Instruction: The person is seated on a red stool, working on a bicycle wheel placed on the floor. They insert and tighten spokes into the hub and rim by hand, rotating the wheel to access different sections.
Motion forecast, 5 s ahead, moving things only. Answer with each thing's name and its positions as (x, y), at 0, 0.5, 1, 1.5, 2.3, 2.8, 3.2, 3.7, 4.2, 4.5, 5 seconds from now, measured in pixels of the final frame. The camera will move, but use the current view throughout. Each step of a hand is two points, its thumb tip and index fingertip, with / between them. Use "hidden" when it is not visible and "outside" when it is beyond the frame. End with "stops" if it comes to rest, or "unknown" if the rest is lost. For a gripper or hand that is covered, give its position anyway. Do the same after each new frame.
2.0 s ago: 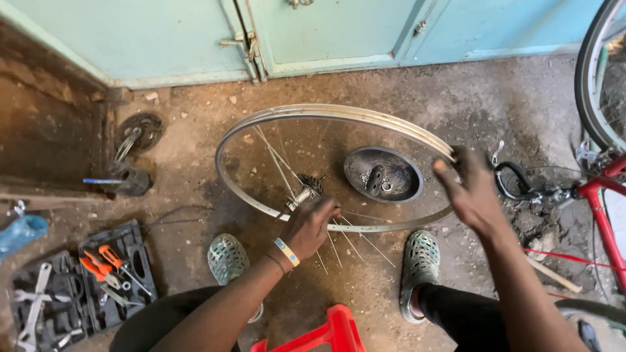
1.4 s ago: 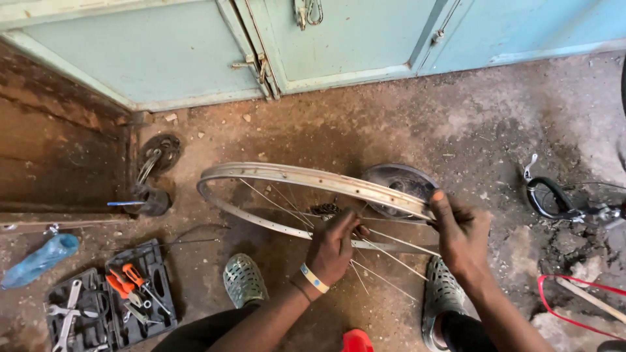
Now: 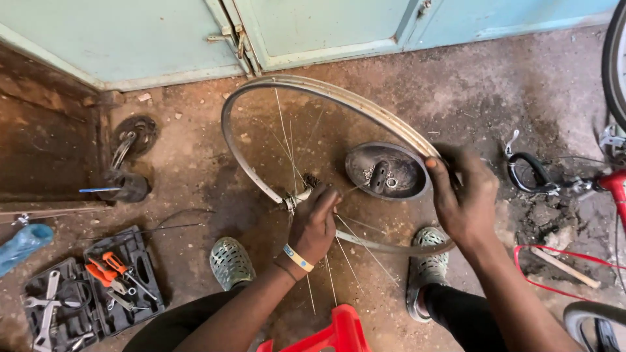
silver bicycle wheel with hub and loose spokes: (338, 168) (336, 167) (347, 173) (351, 173) (347, 159) (345, 176) (348, 175) (355, 181) (355, 181) (352, 182) (336, 188)
small metal spoke nipple: hidden hidden hidden hidden hidden hidden (425, 153) (430, 171) (431, 171) (420, 184) hidden
left hand: (329, 199)/(339, 203) (338, 204)/(352, 207) (344, 213)/(355, 208) (338, 215)/(356, 204) (346, 206)/(362, 193) (344, 215)/(353, 224) (367, 205)/(370, 213) (379, 205)/(389, 209) (374, 209)/(389, 212) (378, 207)/(389, 214) (373, 209)/(389, 210)
right hand: (426, 157)/(436, 154) (389, 193)/(389, 186) (366, 181)/(365, 183) (359, 181)/(357, 164) (362, 164)/(372, 170) (433, 158)/(437, 157) (432, 159)/(432, 154) (437, 176)/(435, 169) (438, 177)/(436, 172) (428, 187)/(423, 182) (424, 185)/(414, 176)

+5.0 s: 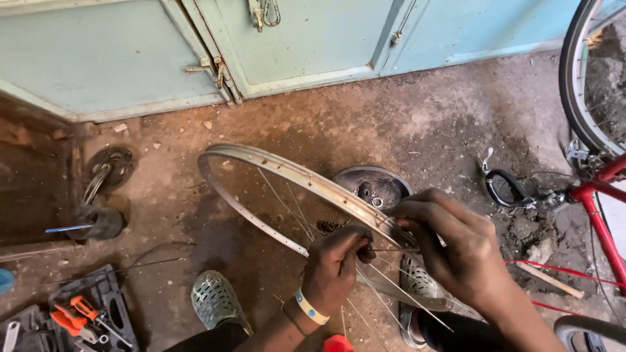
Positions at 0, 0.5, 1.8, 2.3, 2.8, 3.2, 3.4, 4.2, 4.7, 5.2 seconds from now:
silver bicycle wheel with hub and loose spokes: (318, 225) (326, 230) (329, 225) (327, 224) (323, 223) (325, 220) (325, 224) (324, 206) (333, 213) (324, 204)
left hand: (357, 242)/(373, 244) (358, 243)/(372, 245) (357, 240)/(373, 232) (359, 239)/(371, 222) (355, 238)/(368, 221) (347, 242)/(366, 233) (346, 244)/(358, 240) (314, 221)/(324, 239) (323, 214)/(342, 213) (326, 203)/(341, 201)
right hand: (405, 222)/(395, 213) (395, 218)/(388, 212) (392, 213)/(403, 215) (379, 211)/(394, 216) (383, 211)/(393, 214) (369, 213)/(390, 219) (361, 210)/(405, 229) (349, 196)/(346, 184) (352, 199)/(352, 203) (357, 168)/(355, 161)

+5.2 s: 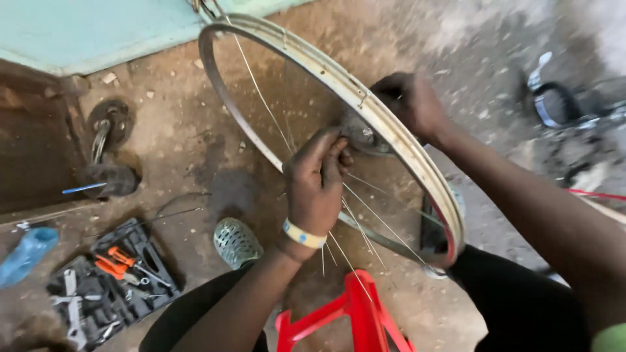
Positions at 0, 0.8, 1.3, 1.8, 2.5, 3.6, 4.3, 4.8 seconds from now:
silver bicycle wheel with hub and loose spokes: (331, 145) (291, 136) (299, 132) (319, 131) (297, 162) (284, 178) (266, 165) (268, 157)
small metal spoke nipple: hidden hidden (403, 82) (419, 76) (406, 106) hidden hidden hidden
left hand: (332, 143)/(351, 139) (314, 132)/(312, 136) (334, 131)/(347, 135) (346, 155)/(364, 143) (361, 165)/(366, 184) (344, 191)/(356, 201) (344, 175)/(363, 182) (354, 167)/(365, 180)
right hand: (373, 96)/(371, 87) (439, 66)/(455, 68) (403, 85)/(404, 75) (427, 83)/(425, 72) (418, 109)/(412, 102) (420, 104)/(416, 104) (389, 164)/(368, 152) (397, 136)/(394, 137)

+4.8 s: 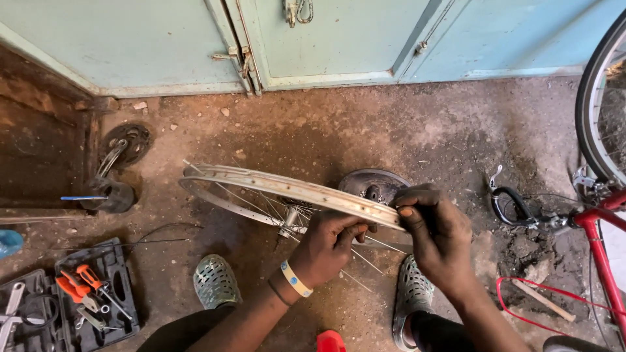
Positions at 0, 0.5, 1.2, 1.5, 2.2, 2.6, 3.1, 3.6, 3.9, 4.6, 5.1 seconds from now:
left hand: (366, 225)/(372, 236) (355, 235)/(369, 243) (358, 231)/(359, 248) (369, 228)/(380, 234) (363, 223)/(365, 239) (363, 228)/(378, 231) (363, 223)/(375, 230) (368, 224)/(374, 236) (367, 218)/(374, 231) (367, 224)/(374, 233) (353, 206)/(368, 206)
right hand: (405, 208)/(402, 209) (405, 209)/(403, 204) (401, 210)/(401, 207) (396, 213)/(395, 210) (394, 226)/(386, 215) (382, 218)/(396, 235) (381, 215)/(402, 222) (379, 209)/(407, 227) (397, 212)/(396, 214) (378, 210)/(400, 226) (400, 199)/(403, 218)

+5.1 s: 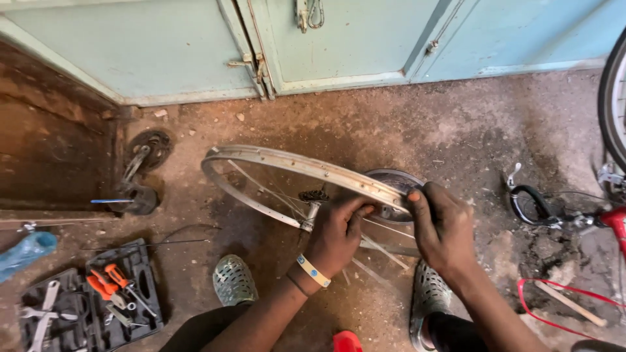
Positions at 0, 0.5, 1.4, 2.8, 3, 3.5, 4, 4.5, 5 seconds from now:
silver bicycle wheel with hub and loose spokes: (323, 200) (343, 189) (343, 185) (357, 207) (354, 202) (351, 197) (349, 197) (354, 205) (358, 214)
left hand: (366, 202)/(381, 203) (255, 151)/(251, 147) (293, 178)/(299, 177) (310, 185)/(315, 185) (304, 184)/(311, 184) (296, 181)/(301, 179) (292, 177)/(295, 175) (299, 181)/(302, 180) (307, 185)/(310, 185)
right hand: (413, 195)/(416, 214) (436, 171)/(432, 197) (435, 172)/(437, 185) (373, 199)/(382, 205) (362, 246)/(366, 216) (414, 226)/(421, 217) (409, 217)/(411, 211) (376, 180)/(372, 171) (362, 215)/(367, 206)

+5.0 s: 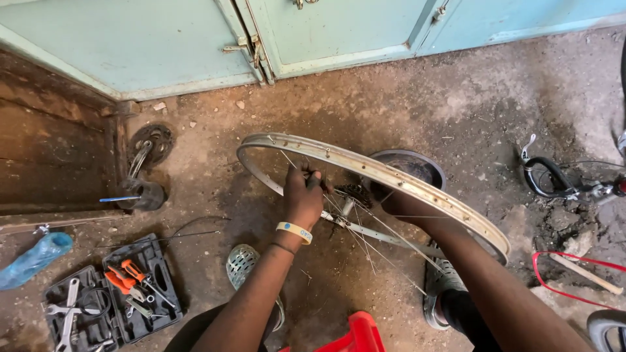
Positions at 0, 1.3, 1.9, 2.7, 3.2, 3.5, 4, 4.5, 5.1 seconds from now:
silver bicycle wheel with hub and loose spokes: (370, 199) (351, 173) (351, 173) (359, 192) (377, 209) (378, 207) (371, 188) (358, 173) (356, 178)
left hand: (315, 173)/(318, 172) (293, 166)/(291, 164) (291, 168)/(290, 166) (304, 169)/(306, 167) (335, 181)/(335, 180) (332, 180)/(334, 178) (321, 171)/(325, 168) (306, 166)/(310, 163) (303, 170)/(303, 166)
right hand: (373, 200)/(378, 190) (422, 209)/(427, 213) (400, 163)/(392, 157) (389, 140)/(439, 93) (359, 204)/(345, 191) (366, 206)/(348, 195) (373, 212)/(364, 189) (374, 229)/(374, 219) (452, 185)/(464, 177)

